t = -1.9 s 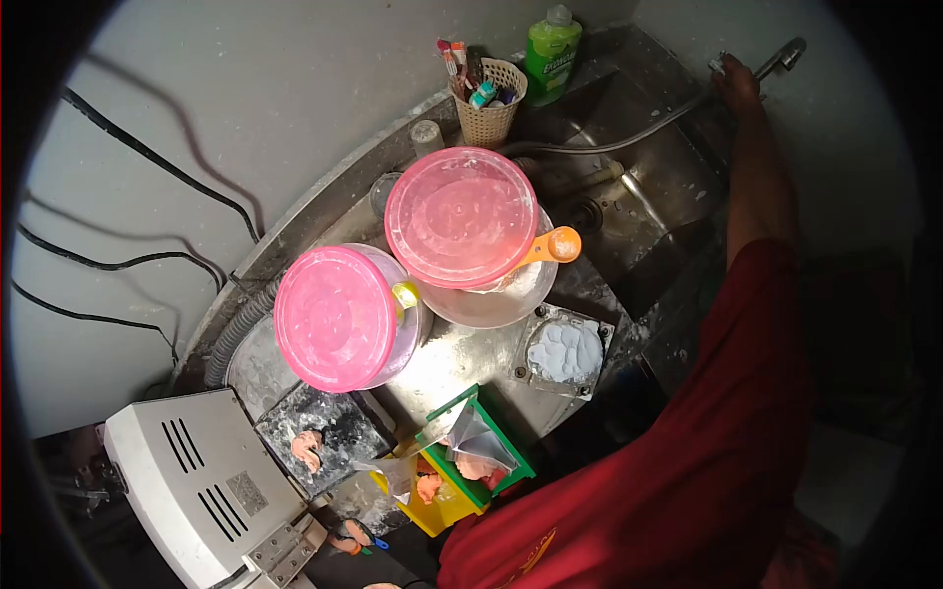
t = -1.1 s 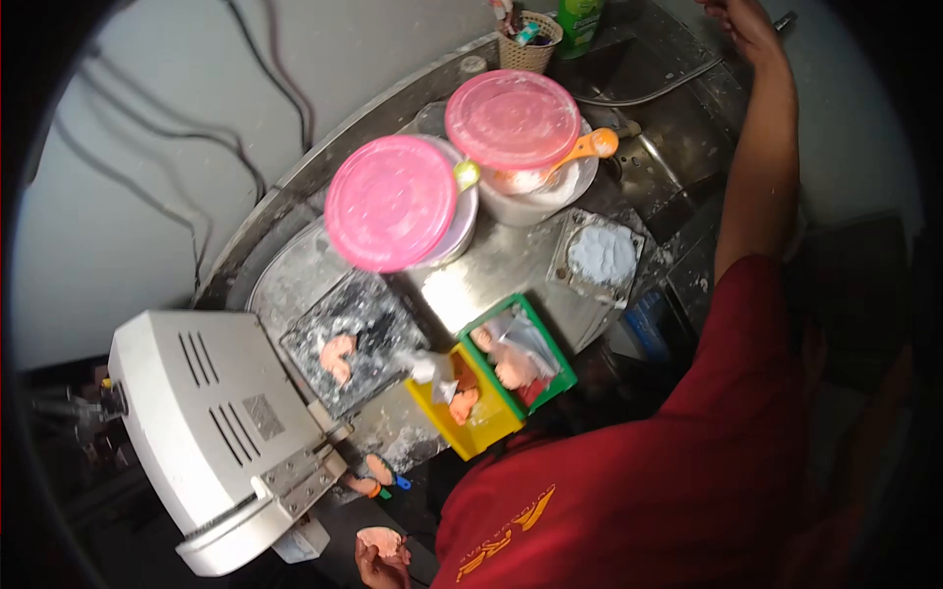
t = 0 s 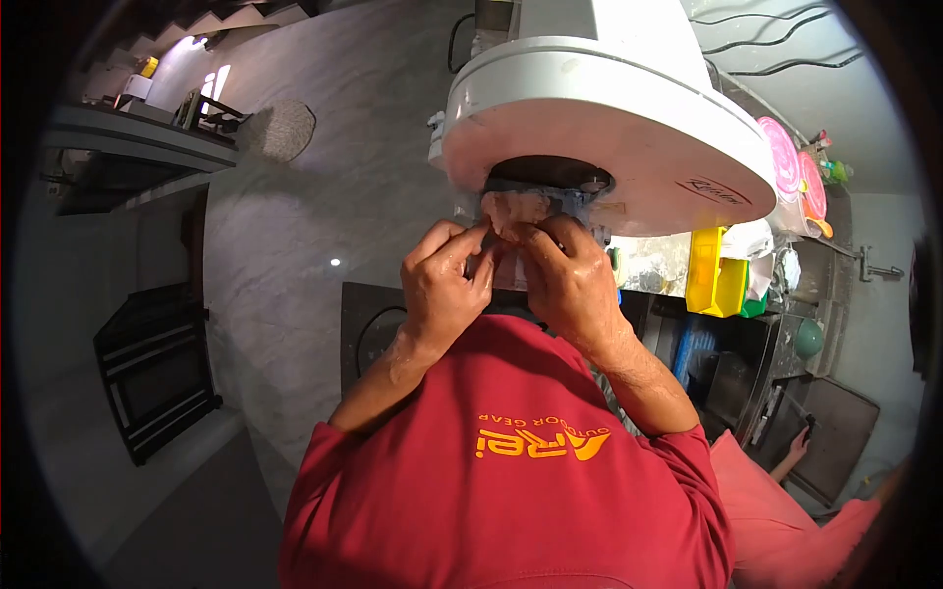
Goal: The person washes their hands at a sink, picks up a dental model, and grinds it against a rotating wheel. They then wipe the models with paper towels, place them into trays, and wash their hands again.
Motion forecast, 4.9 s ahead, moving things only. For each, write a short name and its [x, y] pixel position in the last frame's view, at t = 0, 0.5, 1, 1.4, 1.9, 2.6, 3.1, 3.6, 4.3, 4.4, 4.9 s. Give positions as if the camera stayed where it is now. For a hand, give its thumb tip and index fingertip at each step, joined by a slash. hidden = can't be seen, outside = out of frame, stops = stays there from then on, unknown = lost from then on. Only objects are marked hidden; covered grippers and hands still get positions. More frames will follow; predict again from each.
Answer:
pink dental model with solid base: [513, 212] [525, 195] [525, 194] [519, 197] [520, 202] [520, 202] [523, 210] [508, 194] [512, 188] stops
left hand: [495, 247]/[489, 224] [508, 223]/[505, 206] [499, 220]/[499, 205] [490, 230]/[491, 213] [489, 241]/[493, 216] [489, 240]/[493, 214] [504, 252]/[502, 226] [488, 229]/[487, 213] [488, 219]/[488, 204] [490, 218]/[490, 202] [498, 209]/[497, 194]
right hand: [530, 257]/[516, 231] [539, 228]/[522, 195] [529, 233]/[525, 217] [521, 234]/[519, 216] [531, 238]/[517, 215] [514, 232]/[520, 220] [533, 242]/[536, 237] [524, 220]/[518, 217] [529, 206]/[521, 206] [529, 204]/[521, 206] [524, 204]/[513, 207]

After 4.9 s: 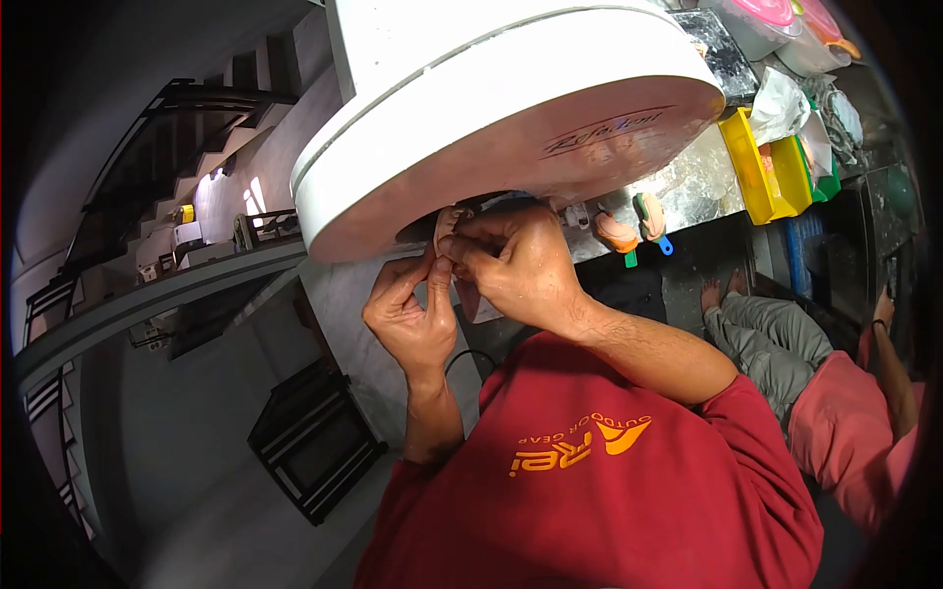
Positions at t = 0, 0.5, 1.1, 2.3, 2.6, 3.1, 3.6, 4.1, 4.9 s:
pink dental model with solid base: [448, 230] [457, 240] [495, 222] [483, 212] [481, 211] [478, 210] [483, 208] [485, 211] [476, 211]
left hand: [443, 259]/[435, 246] [435, 266]/[431, 248] [497, 273]/[478, 249] [496, 270]/[462, 226] [493, 268]/[462, 226] [493, 265]/[467, 224] [496, 262]/[470, 217] [503, 278]/[462, 223] [492, 275]/[468, 219]
right hand: [453, 249]/[453, 251] [472, 271]/[478, 266] [507, 258]/[516, 240] [503, 239]/[492, 220] [498, 234]/[493, 223] [492, 229]/[486, 220] [493, 225]/[491, 220] [503, 237]/[493, 226] [485, 226]/[475, 217]

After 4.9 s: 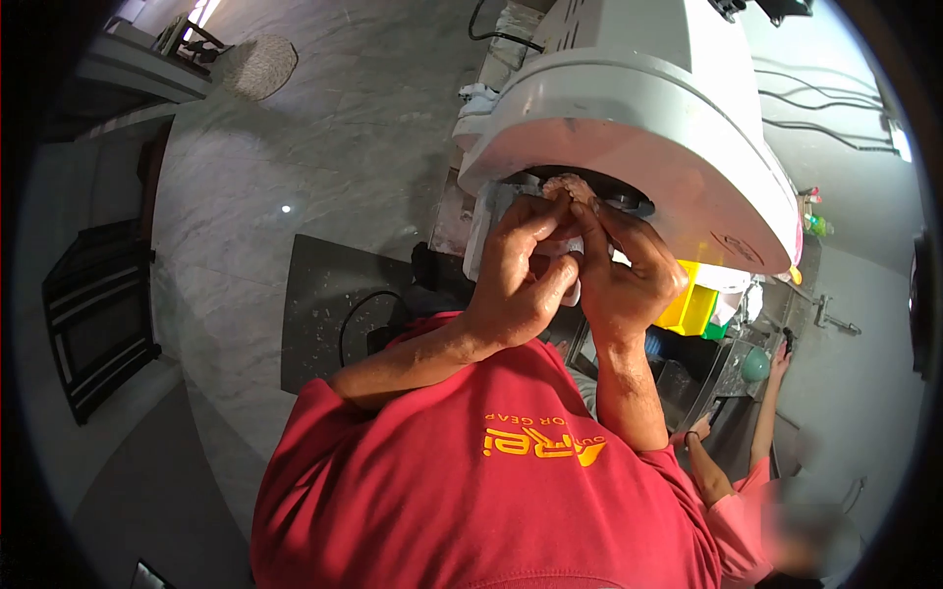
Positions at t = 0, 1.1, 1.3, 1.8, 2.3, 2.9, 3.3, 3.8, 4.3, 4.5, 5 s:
pink dental model with solid base: [569, 193] [624, 256] stops
pink U-shaped dental model: hidden hidden [715, 210] [718, 205] [569, 270] [538, 199] [534, 197] [530, 201] [531, 205] [533, 197] [531, 195]
left hand: [565, 257]/[576, 197] [605, 337]/[610, 334] [624, 339]/[629, 335] [620, 336]/[625, 327] [521, 277]/[520, 259] [521, 220]/[527, 204] [511, 219]/[518, 201] [500, 217]/[509, 193] [505, 239]/[508, 211] [509, 226]/[509, 206] [501, 209]/[506, 193]
right hand: [590, 216]/[599, 206] [648, 268]/[651, 265] [712, 228]/[713, 229] [710, 221]/[714, 220] [603, 312]/[595, 294] [562, 242]/[553, 206] [548, 242]/[544, 207] [523, 233]/[536, 213] [537, 236]/[538, 225] [551, 226]/[549, 221] [550, 230]/[549, 224]

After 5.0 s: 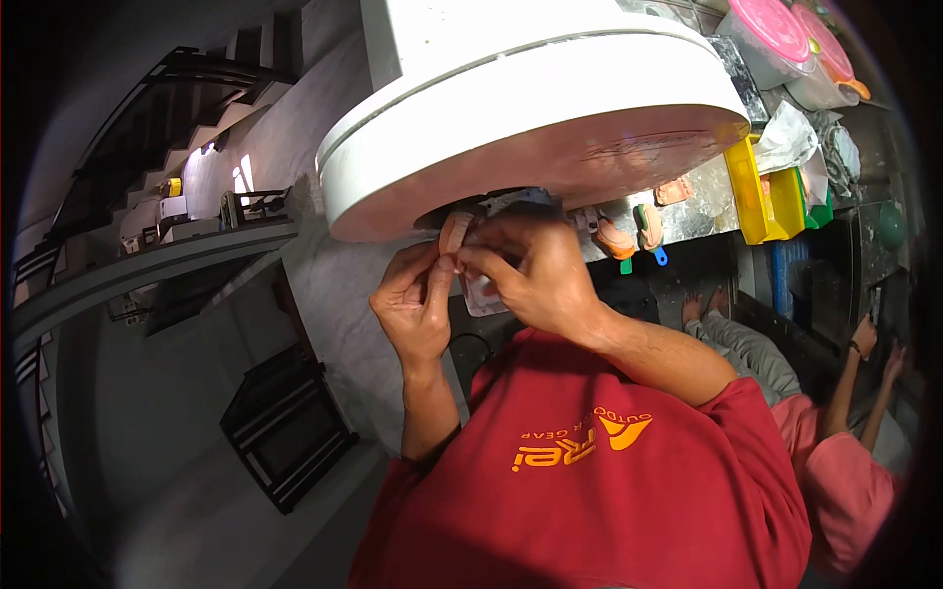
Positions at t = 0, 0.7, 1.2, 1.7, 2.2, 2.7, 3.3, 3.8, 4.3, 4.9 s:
pink U-shaped dental model: [455, 234] [483, 256] [477, 235] [481, 232] [469, 221] [461, 224] [462, 250] [479, 261] [501, 284] [706, 201]
left hand: [443, 259]/[442, 243] [486, 293]/[464, 272] [465, 258]/[456, 249] [458, 243]/[450, 248] [446, 260]/[440, 266] [444, 262]/[440, 268] [389, 149]/[407, 133] [400, 133]/[418, 112] [405, 157]/[417, 130] [544, 320]/[548, 317]
right hand: [476, 256]/[477, 250] [509, 294]/[501, 249] [489, 262]/[476, 230] [482, 267]/[476, 234] [480, 252]/[458, 221] [468, 256]/[463, 226] [475, 275]/[482, 262] [514, 285]/[492, 271] [542, 297]/[526, 289] [694, 198]/[701, 198]

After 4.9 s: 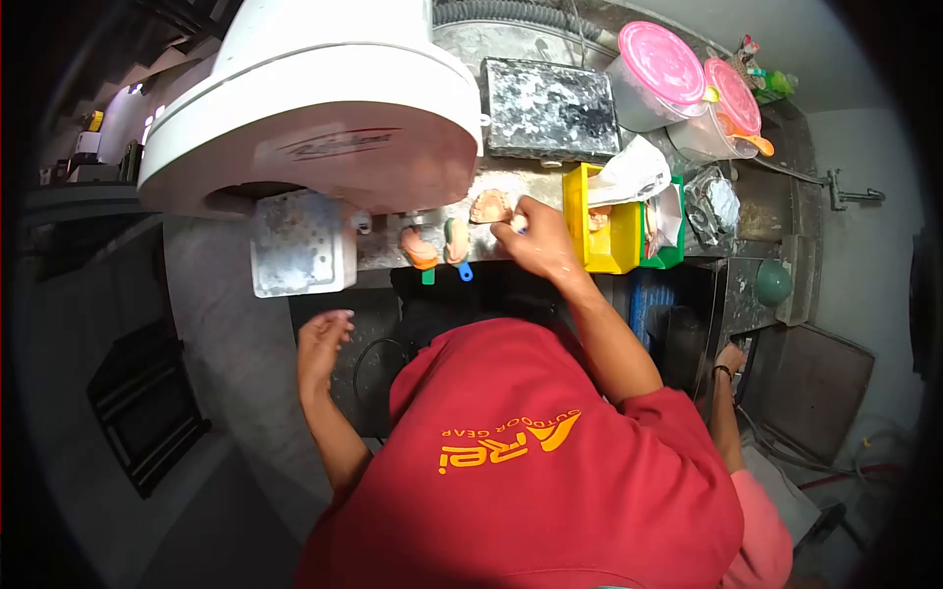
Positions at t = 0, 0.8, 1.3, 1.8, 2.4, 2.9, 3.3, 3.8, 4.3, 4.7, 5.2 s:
pink dental model with solid base: [491, 205] [501, 236] [702, 231] [764, 226] [783, 220] [776, 176] [762, 152] [750, 143] [767, 190] hidden hidden
pink U-shaped dental model: [519, 222] [535, 229] [792, 216] [815, 232] [834, 177] [828, 207] [828, 210] [827, 214] [784, 201] hidden hidden
left hand: [340, 316]/[346, 314] [471, 250]/[488, 255] [708, 206]/[713, 216] [765, 201]/[771, 220] [787, 201]/[789, 217] [777, 158]/[785, 165] [765, 138]/[771, 143] [752, 131]/[759, 136] [765, 174]/[768, 181] [760, 167]/[762, 172] [767, 169]/[769, 178]
right hand: [504, 218]/[517, 220] [529, 230]/[540, 217] [796, 207]/[789, 194] [828, 228]/[826, 223] [839, 169]/[837, 164] [839, 207]/[838, 205] [833, 206]/[836, 204] [840, 213]/[841, 207] [791, 190]/[790, 198] [773, 176]/[761, 174] [779, 180]/[773, 180]

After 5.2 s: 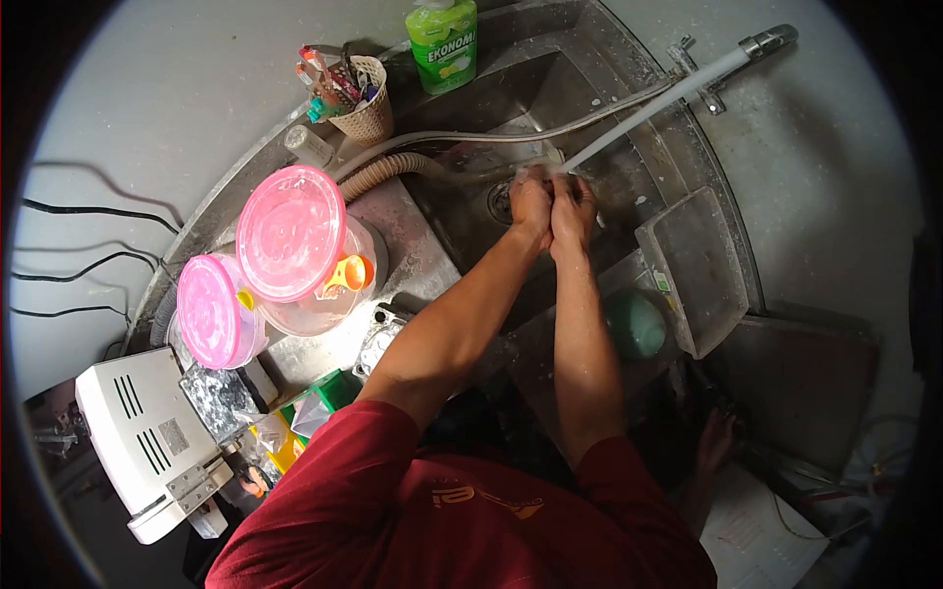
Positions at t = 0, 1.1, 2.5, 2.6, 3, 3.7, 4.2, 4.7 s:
pink U-shaped dental model: hidden [546, 187] [559, 167] [552, 169] hidden hidden hidden hidden
metal tap handle: [715, 105] [715, 105] [715, 105] [715, 105] [715, 105] [714, 106] [726, 106] [688, 137]
left hand: [532, 164]/[552, 170] [521, 179]/[539, 176] [537, 159]/[561, 162] [530, 160]/[555, 162] [542, 163]/[548, 160] [543, 182]/[544, 180] [576, 225]/[550, 216] [497, 210]/[502, 217]
right hand: [556, 170]/[550, 177] [554, 180]/[542, 179] [561, 170]/[561, 157] [554, 169]/[551, 158] [616, 160]/[618, 151] [712, 101]/[725, 99] [736, 88]/[749, 94] [531, 194]/[514, 201]

